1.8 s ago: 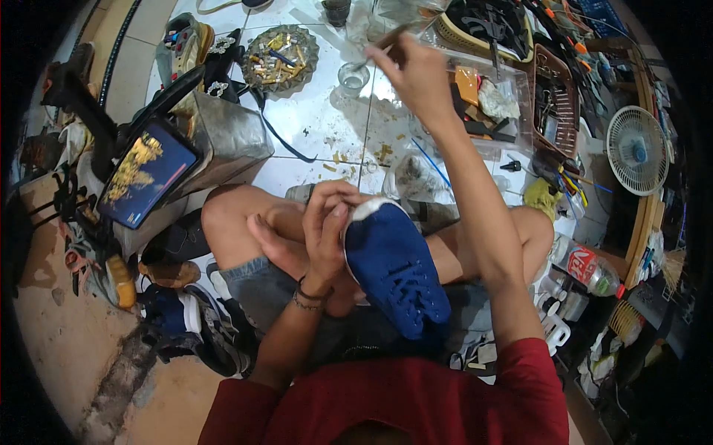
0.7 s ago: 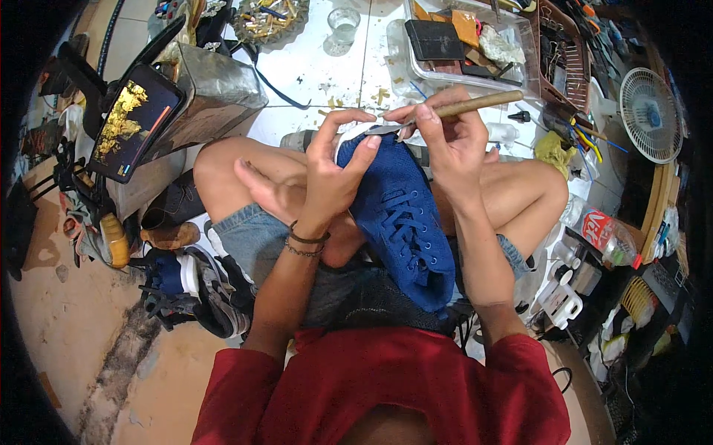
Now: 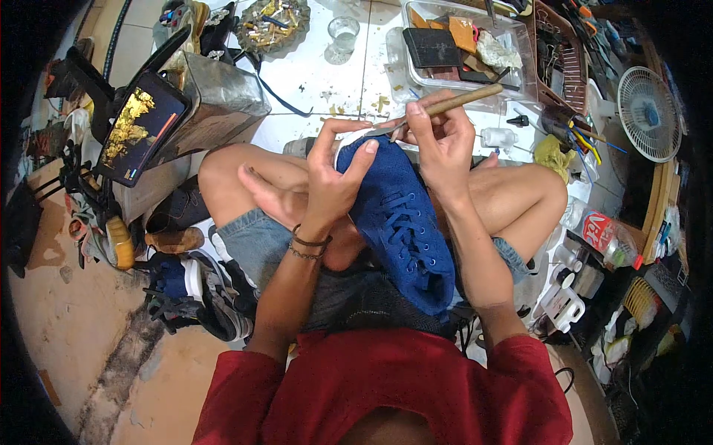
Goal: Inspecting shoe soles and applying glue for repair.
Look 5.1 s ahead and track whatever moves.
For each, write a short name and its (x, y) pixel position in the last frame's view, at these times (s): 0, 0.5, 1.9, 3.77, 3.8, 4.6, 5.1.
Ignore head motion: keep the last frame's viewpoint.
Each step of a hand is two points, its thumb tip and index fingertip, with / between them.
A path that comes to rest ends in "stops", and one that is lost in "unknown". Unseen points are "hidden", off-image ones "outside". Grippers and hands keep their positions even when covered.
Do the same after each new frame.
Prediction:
wooden-handled glue tool: (439, 108) (439, 105) (431, 103) (444, 144) (443, 146) (443, 136) (444, 136)
left hand: (372, 143)/(364, 129) (372, 144)/(362, 129) (376, 140)/(368, 126) (386, 151)/(375, 127) stops
right hand: (410, 107)/(411, 110) (413, 106)/(412, 107) (392, 112)/(391, 111) (417, 150)/(411, 142) (414, 151)/(408, 143) (416, 141)/(408, 134) (420, 144)/(413, 137)

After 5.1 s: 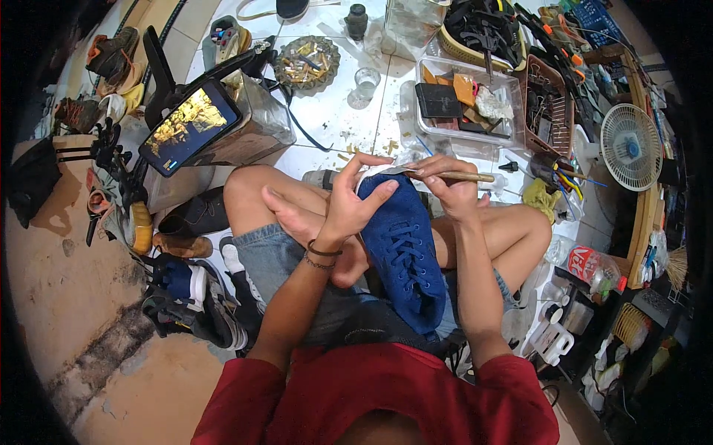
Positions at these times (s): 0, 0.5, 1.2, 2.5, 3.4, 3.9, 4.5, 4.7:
blue sneaker with white sole: (400, 248) (401, 246) (397, 257) (385, 239) (391, 259) (388, 256) (384, 262) (376, 253)
wooden-handled glue tool: (442, 175) (441, 176) (421, 168) (467, 152) (428, 226) (436, 216) (492, 190) (518, 159)
left hand: (393, 183)/(385, 163) (395, 183)/(388, 162) (389, 185)/(379, 163) (334, 178)/(342, 175) (369, 210)/(370, 207) (369, 218)/(370, 211) (309, 212)/(320, 224) (264, 223)/(288, 234)
right hand: (423, 180)/(417, 174) (415, 180)/(410, 173) (398, 168)/(400, 167) (450, 149)/(440, 156) (398, 233)/(397, 221) (408, 229)/(406, 217) (465, 191)/(459, 185) (490, 156)/(478, 148)

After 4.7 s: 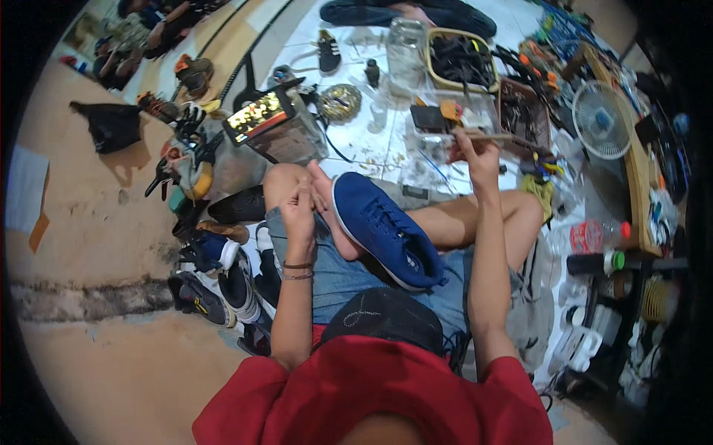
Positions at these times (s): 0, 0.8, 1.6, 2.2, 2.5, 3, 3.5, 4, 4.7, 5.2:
wooden-handled glue tool: (481, 136) (452, 149) (437, 155) (438, 150) (434, 155) (440, 156) (440, 155) (439, 158) stops
left hand: (304, 181)/(319, 196) (415, 328)/(426, 300) (311, 162)/(326, 167) (323, 163)/(318, 162) (324, 166)/(319, 167) (332, 164)/(321, 162) (332, 166)/(326, 166) (330, 165)/(322, 166) (320, 169)/(326, 173) (321, 171)/(327, 177)
right hand: (458, 136)/(452, 135) (432, 151)/(431, 156) (425, 159)/(424, 163) (427, 153)/(425, 158) (424, 157)/(423, 162) (427, 159)/(425, 164) (426, 158)/(424, 162) (423, 156)/(422, 159) (431, 151)/(424, 163) (430, 151)/(424, 163)

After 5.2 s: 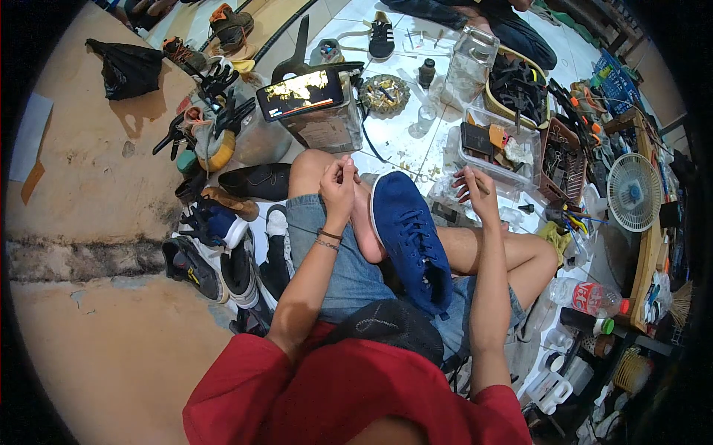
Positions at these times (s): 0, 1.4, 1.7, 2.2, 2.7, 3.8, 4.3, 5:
wooden-handled glue tool: (477, 181) (471, 183) (467, 177) stops
left hand: (350, 161)/(355, 168) (419, 141)/(422, 132) (105, 172)/(109, 106) (201, 65)/(222, 8) (355, 58)/(364, 19) (368, 181)/(357, 159) (340, 187)/(333, 162) (342, 193)/(331, 171)

